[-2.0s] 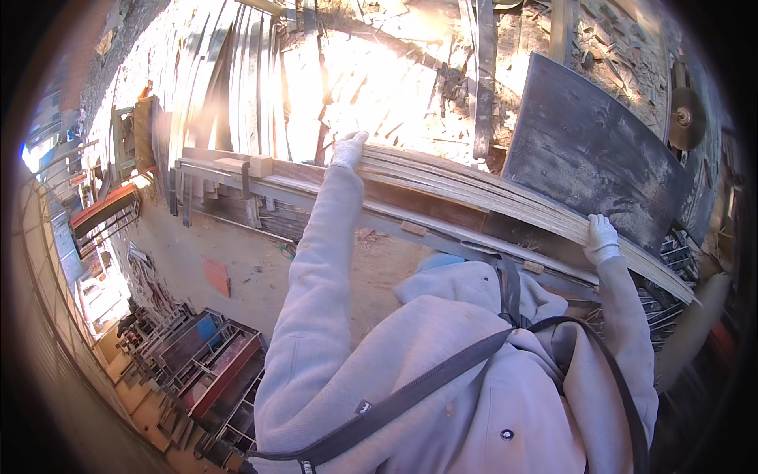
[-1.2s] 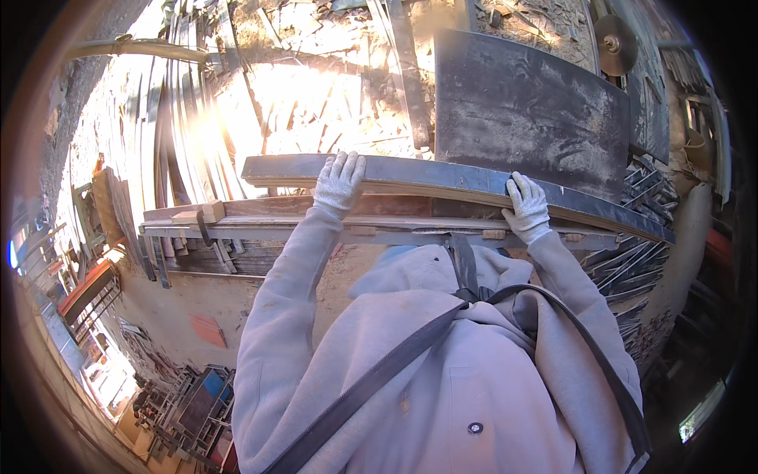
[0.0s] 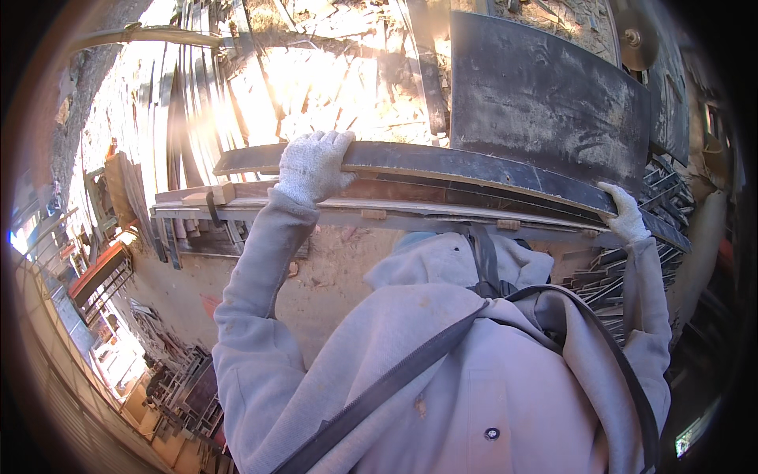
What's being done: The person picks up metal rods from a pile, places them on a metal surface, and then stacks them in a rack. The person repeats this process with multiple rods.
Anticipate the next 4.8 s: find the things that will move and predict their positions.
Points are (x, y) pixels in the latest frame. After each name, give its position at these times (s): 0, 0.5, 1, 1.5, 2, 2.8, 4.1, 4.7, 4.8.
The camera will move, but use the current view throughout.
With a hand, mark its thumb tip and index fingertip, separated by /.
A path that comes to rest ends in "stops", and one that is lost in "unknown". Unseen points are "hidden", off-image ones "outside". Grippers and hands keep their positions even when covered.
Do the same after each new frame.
bundle of black plywood strips: (462, 172) (479, 177) (561, 188) (526, 178) (528, 174) (479, 172) (483, 179) (489, 183) (489, 184)
left hand: (352, 175)/(348, 135) (327, 165)/(325, 151) (390, 172)/(403, 123) (343, 146)/(364, 99) (355, 112)/(370, 85) (437, 179)/(451, 140) (405, 180)/(414, 158) (427, 181)/(434, 163) (427, 183)/(435, 165)
right hand: (602, 210)/(600, 184) (595, 212)/(596, 190) (501, 184)/(507, 135) (552, 170)/(564, 135) (562, 153)/(573, 123) (607, 212)/(609, 190) (576, 212)/(578, 188) (585, 215)/(587, 191) (586, 215)/(588, 193)

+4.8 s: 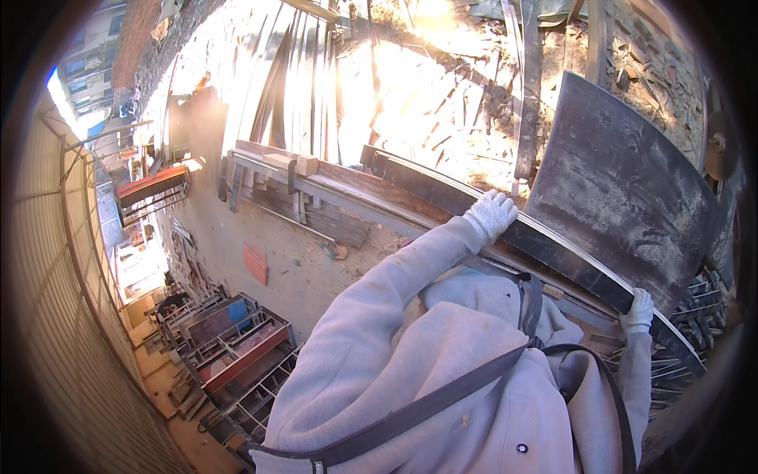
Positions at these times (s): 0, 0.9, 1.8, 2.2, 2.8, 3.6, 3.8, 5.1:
bundle of black plywood strips: (551, 246) (556, 252) (515, 239) (512, 240) (497, 230) (489, 229) (487, 229) (503, 238)
left hand: (497, 227)/(510, 213) (514, 227)/(519, 217) (466, 237)/(464, 206) (461, 227)/(458, 203) (438, 215)/(437, 193) (426, 209)/(427, 189) (425, 208)/(426, 189) (403, 193)/(403, 178)
right hand: (625, 307)/(634, 287) (627, 312)/(641, 286) (604, 292)/(611, 267) (598, 293)/(605, 267) (586, 285)/(592, 260) (580, 283)/(585, 257) (579, 283)/(584, 256) (541, 254)/(564, 252)

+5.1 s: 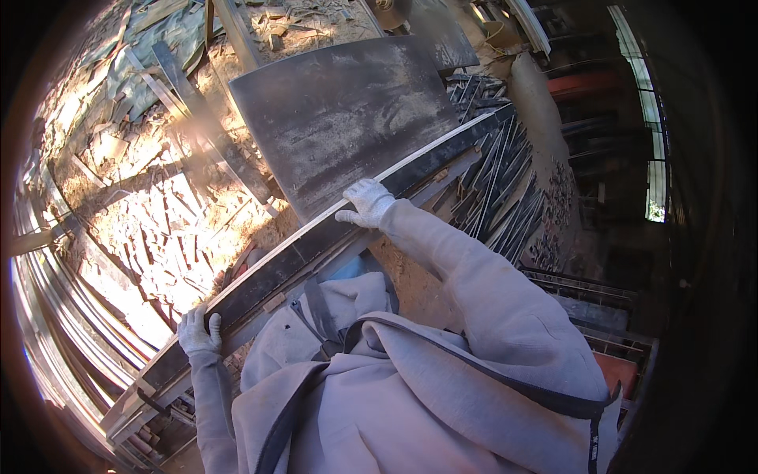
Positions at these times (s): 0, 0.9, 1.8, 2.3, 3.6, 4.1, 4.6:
bundle of black plywood strips: (306, 246) (267, 283) (238, 312) (210, 328) (213, 323) (283, 296) (346, 241)
left hand: (217, 315)/(203, 305) (159, 341)/(144, 376) (172, 355)/(154, 389) (171, 351)/(159, 387) (163, 372)/(155, 388) (164, 373)/(151, 396) (150, 390)/(143, 401)
right hand: (339, 219)/(349, 198) (367, 204)/(363, 190) (258, 260)/(255, 255) (224, 318)/(252, 332) (199, 316)/(217, 324) (240, 267)/(252, 271) (395, 156)/(393, 156)

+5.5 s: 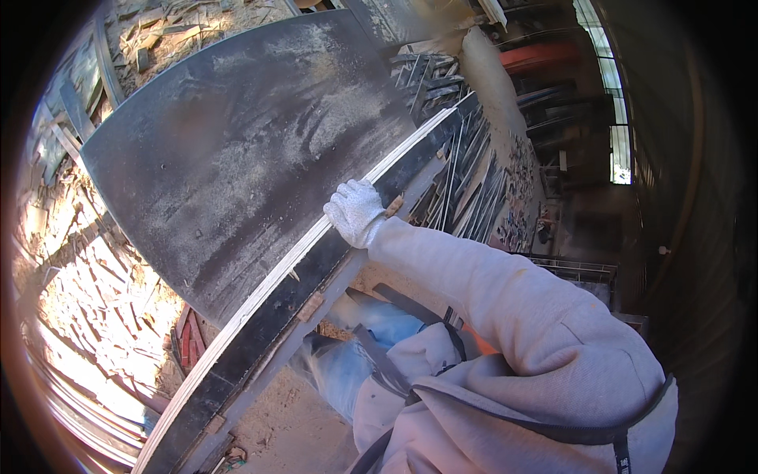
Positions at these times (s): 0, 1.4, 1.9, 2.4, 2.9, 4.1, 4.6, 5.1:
bundle of black plywood strips: (302, 270) (325, 224) (340, 224) (334, 219) (331, 214) (317, 202) (309, 198) (319, 233)
left hand: (114, 451)/(109, 464) (325, 284)/(298, 234) (329, 288)/(303, 244) (316, 286)/(298, 241) (311, 288)/(295, 238) (298, 284)/(279, 236) (298, 272)/(284, 223) (321, 284)/(297, 233)
right hand: (327, 213)/(335, 213) (330, 217)/(326, 206) (366, 176)/(369, 177) (365, 169)/(366, 168) (364, 161)/(364, 161) (362, 155)/(358, 152) (363, 146)/(360, 143) (384, 148)/(382, 136)

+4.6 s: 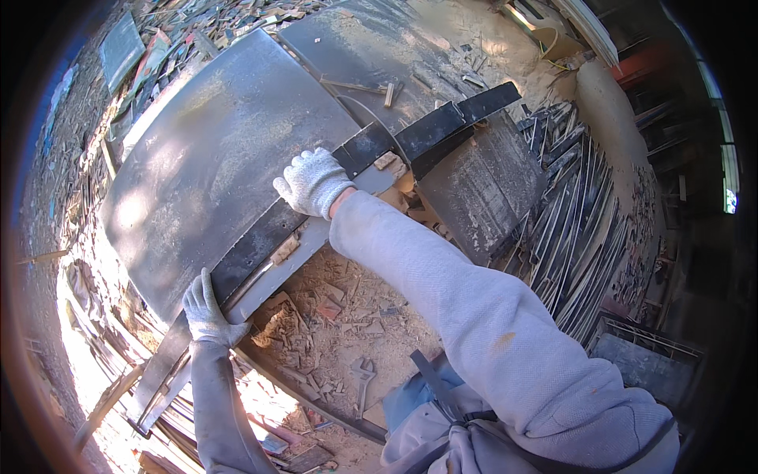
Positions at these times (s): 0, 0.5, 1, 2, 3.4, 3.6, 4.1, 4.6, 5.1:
bundle of black plywood strips: (255, 246) (237, 276) (255, 265) (242, 263) stops
long black plywood strip: hidden hidden hidden (265, 206) (539, 293) (660, 221) (665, 282) (567, 215) (567, 215)
small black plywood offcut: hidden hidden hidden hidden (605, 357) (587, 364) (608, 390) (619, 428) (620, 399)
left hand: (241, 318)/(204, 269) (253, 334)/(212, 279) (238, 325)/(214, 301) (178, 366)/(170, 363) (545, 306)/(515, 312) (660, 265)/(633, 264) (662, 311)/(649, 299) (592, 375)/(579, 369) (620, 389)/(617, 385)
right hand: (276, 184)/(293, 180) (302, 180)/(308, 166) (386, 149)/(395, 157) (386, 36)/(387, 65) (611, 354)/(603, 330) (587, 370)/(588, 346) (606, 387)/(609, 384) (627, 431)/(623, 420) (627, 399)/(622, 394)

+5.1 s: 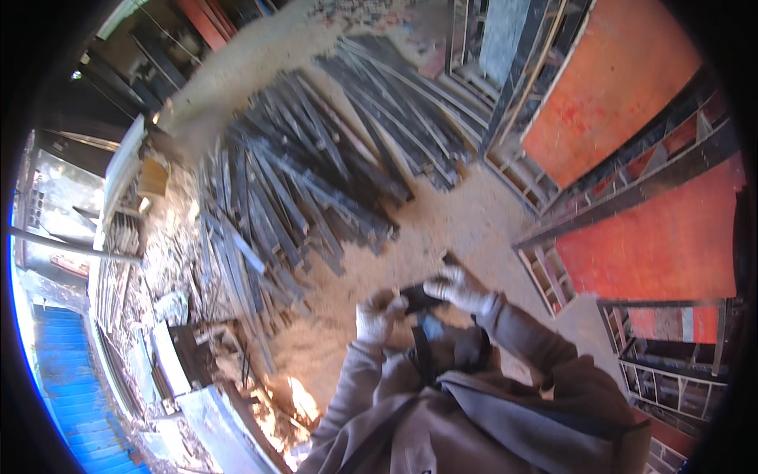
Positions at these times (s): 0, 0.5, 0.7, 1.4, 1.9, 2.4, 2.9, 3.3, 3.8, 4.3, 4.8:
black strip with pale edge: hidden hidden hidden (407, 125) (414, 133) (379, 72) (380, 76) (388, 86) hidden hidden hidden
left hand: (400, 300)/(398, 298) (377, 282)/(375, 285) (388, 268)/(386, 273) (432, 230)/(427, 234) (437, 222)/(431, 221) (463, 160)/(432, 161) (459, 145)/(458, 155) (412, 243)/(412, 254) (451, 329)/(459, 329) (380, 413)/(381, 408) (330, 445)/(336, 438)
right hand: (423, 289)/(421, 285) (513, 28)/(498, 19) (470, 49)/(465, 52) (452, 177)/(459, 175) (433, 171)/(443, 158) (437, 138)/(434, 145) (433, 141)/(444, 150) (442, 128)/(451, 120) (373, 215)/(384, 215) (288, 301)/(276, 292) (215, 384)/(230, 386)

